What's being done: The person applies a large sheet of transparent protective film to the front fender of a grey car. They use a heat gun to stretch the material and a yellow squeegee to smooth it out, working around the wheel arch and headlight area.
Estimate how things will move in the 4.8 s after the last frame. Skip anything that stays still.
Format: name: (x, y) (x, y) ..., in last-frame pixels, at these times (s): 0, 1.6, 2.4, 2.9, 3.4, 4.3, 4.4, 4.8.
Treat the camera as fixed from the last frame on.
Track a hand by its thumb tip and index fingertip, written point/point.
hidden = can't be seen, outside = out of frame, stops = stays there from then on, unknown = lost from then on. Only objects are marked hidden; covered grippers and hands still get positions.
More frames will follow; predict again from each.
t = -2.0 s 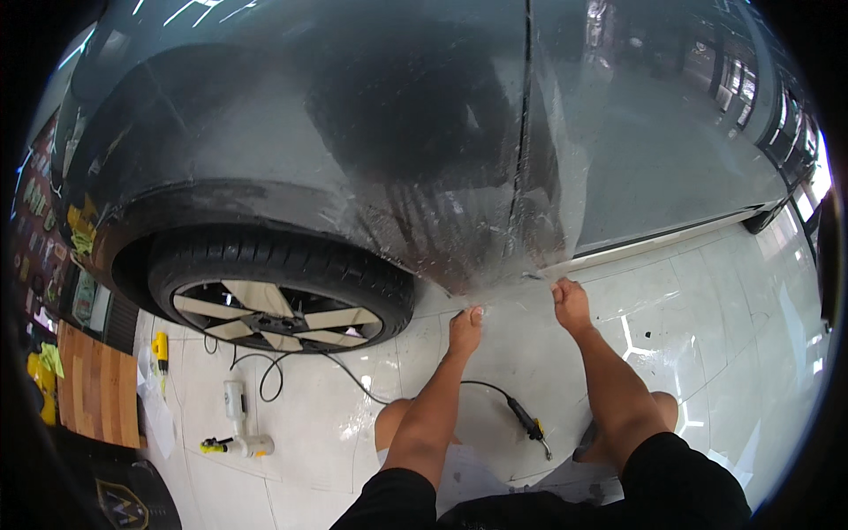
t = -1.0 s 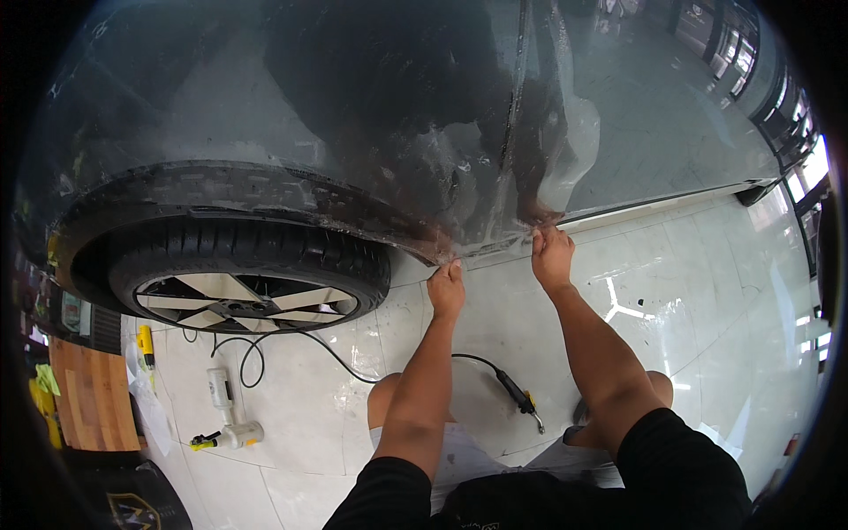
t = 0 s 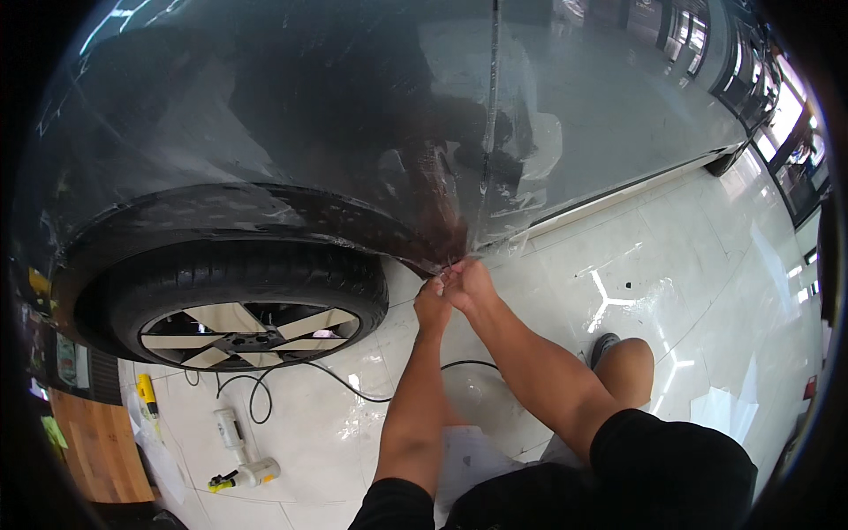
transparent protective film sheet: (384, 139) (376, 87) (364, 154) (393, 182) (428, 191) (442, 224) (446, 230) (429, 211)
yellow squeegee: hidden (359, 483) (470, 403) stops
left hand: (450, 286)/(440, 278) (333, 528)/(328, 520) (476, 311)/(469, 303) (460, 272)/(454, 265) (460, 275)/(456, 266) (482, 311)/(482, 290) (474, 309)/(475, 291) (483, 318)/(483, 307)
right hand: (453, 270)/(454, 262) (471, 261)/(468, 252) (464, 277)/(454, 256) (478, 277)/(465, 265) (483, 380)/(489, 366) (498, 297)/(498, 295) (497, 324)/(494, 322) (532, 412)/(521, 413)

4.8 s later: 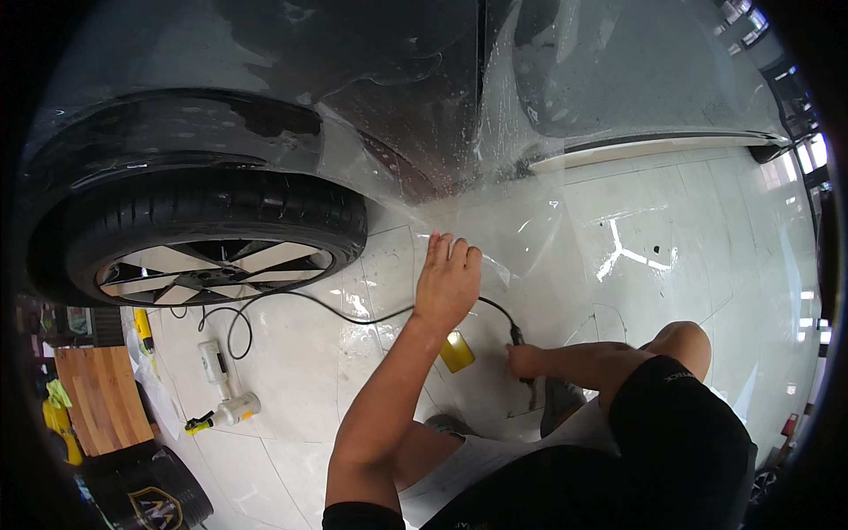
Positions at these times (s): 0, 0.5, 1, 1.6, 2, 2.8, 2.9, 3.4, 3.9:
transparent protective film sheet: (404, 119) (373, 112) (380, 99) (351, 77) (328, 70) (365, 65) (364, 80) (398, 89) (392, 96)
black and yellow spray wand with hose: (522, 358) (512, 311) (509, 310) (504, 263) (500, 253) (482, 326) stops
left hand: (470, 264)/(472, 250) (465, 313)/(476, 301) (450, 287)/(456, 273) (468, 283)/(471, 267) (472, 293)/(475, 278) (469, 275)/(476, 261) (471, 282)/(476, 269) (469, 273)/(472, 255) (461, 246)/(466, 226)
right hand: (525, 369)/(513, 367) (511, 336)/(499, 312) (497, 315)/(502, 304) (494, 272)/(502, 261) (491, 256)/(498, 251) (526, 340)/(499, 332) (519, 326)/(492, 316) (517, 263)/(503, 250) (502, 239)/(501, 232)

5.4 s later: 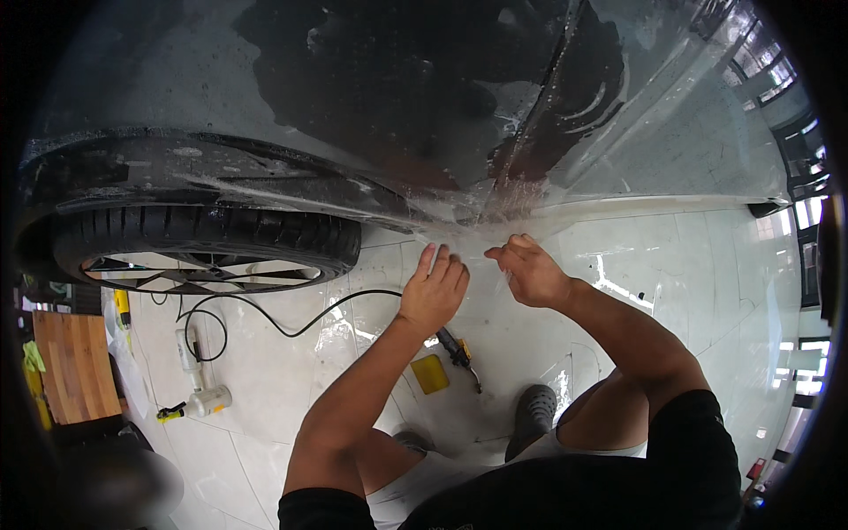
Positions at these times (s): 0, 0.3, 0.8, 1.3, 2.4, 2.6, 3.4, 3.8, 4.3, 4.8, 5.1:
transparent protective film sheet: (417, 132) (418, 130) (410, 104) (416, 168) outside outside outside outside outside (452, 38) (450, 83)
yellow squeegee: (429, 374) (429, 374) (429, 374) (429, 374) hidden hidden (413, 152) hidden hidden outside (440, 210)
left hand: (457, 286)/(461, 270) (459, 268)/(458, 266) (460, 245)/(459, 242) (461, 242)/(462, 230) (483, 233)/(482, 230) (478, 237)/(477, 233) (475, 236)/(474, 233) (472, 237)/(471, 233) (476, 239)/(477, 232) (471, 239)/(473, 230) (469, 239)/(470, 235)
right hand: (509, 273)/(487, 256) (504, 264)/(484, 240) (500, 245)/(485, 225) (496, 263)/(489, 244) unknown

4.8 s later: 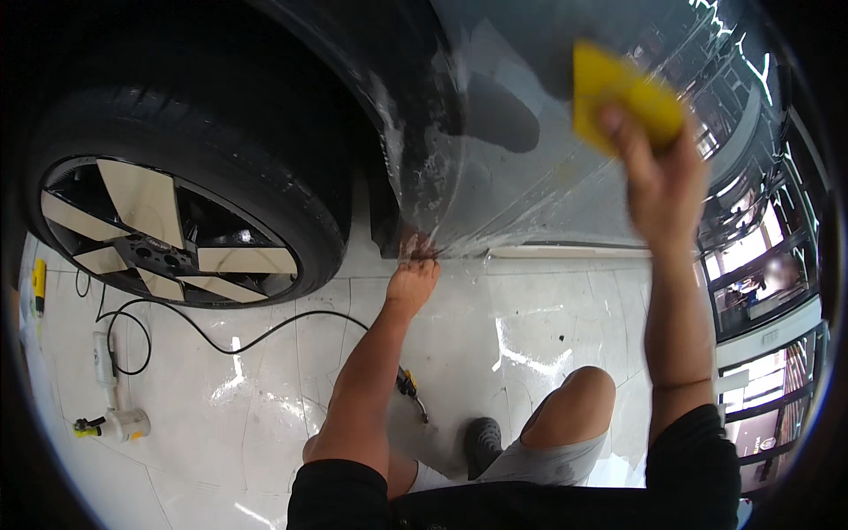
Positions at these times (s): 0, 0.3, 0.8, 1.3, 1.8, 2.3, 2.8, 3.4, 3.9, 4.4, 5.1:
transparent protective film sheet: (484, 99) (475, 128) (272, 52) stops
yellow squeegee: (623, 99) (486, 212) (432, 263) (447, 266) hidden hidden hidden hidden hidden (498, 288) hidden
left hand: (427, 276)/(430, 268) (428, 275)/(429, 272) (430, 299)/(431, 292) (401, 300)/(397, 295) (353, 331)/(356, 321) (295, 342)/(290, 331) (274, 347)/(269, 336) (296, 337)/(291, 327) (291, 328)/(288, 320) (317, 347)/(309, 334) (310, 382)/(310, 372)
right hand: (591, 142)/(597, 119) (503, 220)/(499, 204) (464, 264)/(459, 256) (461, 268)/(460, 261) (513, 3)/outside unknown

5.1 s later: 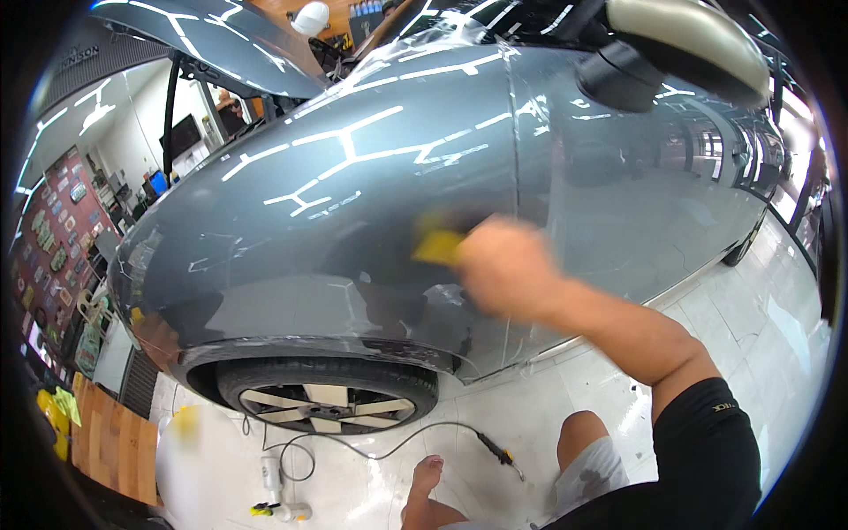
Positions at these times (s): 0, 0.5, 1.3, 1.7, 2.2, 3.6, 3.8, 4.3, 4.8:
yellow squeegee: (441, 246) (581, 125) (443, 111) (293, 83) (173, 144) (36, 295) stops
black and yellow spray wand with hose: (498, 452) (498, 452) (498, 452) (498, 452) (498, 452) (430, 497) outside (122, 504) (76, 417)
left hand: (428, 467)/(427, 462) outside outside outside (155, 502)/(161, 499) outside outside unknown
right hand: (485, 218)/(483, 201) (546, 131)/(555, 136) (423, 121)/(423, 96) (396, 139)/(404, 116) (249, 186)/(266, 160) (435, 522)/(435, 500) outside (134, 522)/(132, 499) (73, 432)/(85, 413)

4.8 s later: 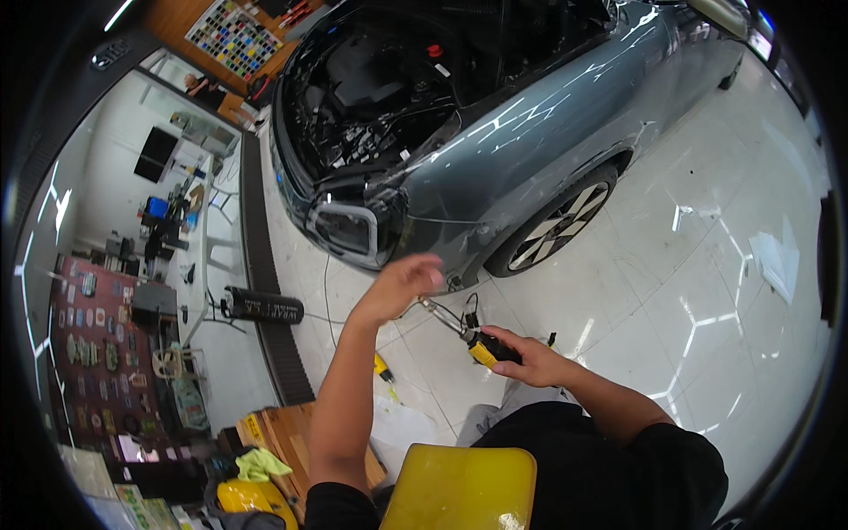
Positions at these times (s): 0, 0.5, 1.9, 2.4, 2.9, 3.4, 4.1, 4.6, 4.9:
transparent protective film sheet: (530, 146) (528, 151) (548, 133) (538, 131) (542, 131) (554, 129) (537, 122) (516, 125) (522, 131)
black and yellow spray wand with hose: (488, 348) (415, 338) (357, 282) (357, 282) (357, 283) (352, 277) (362, 288) (362, 292) (374, 272)
left hand: (429, 281)/(426, 264) (399, 209)/(397, 205) (421, 197)/(422, 193) (405, 199)/(411, 192) (407, 197)/(408, 200) (409, 202)/(412, 205) (419, 213)/(419, 214) (391, 200)/(391, 202) (399, 205)/(399, 208)
right hand: (495, 372)/(484, 334) (421, 357)/(440, 327) (352, 287)/(378, 281) (351, 288)/(376, 282) (353, 288)/(377, 282) (350, 284)/(372, 279) (353, 295)/(378, 289) (353, 301)/(376, 291) (360, 282)/(387, 275)

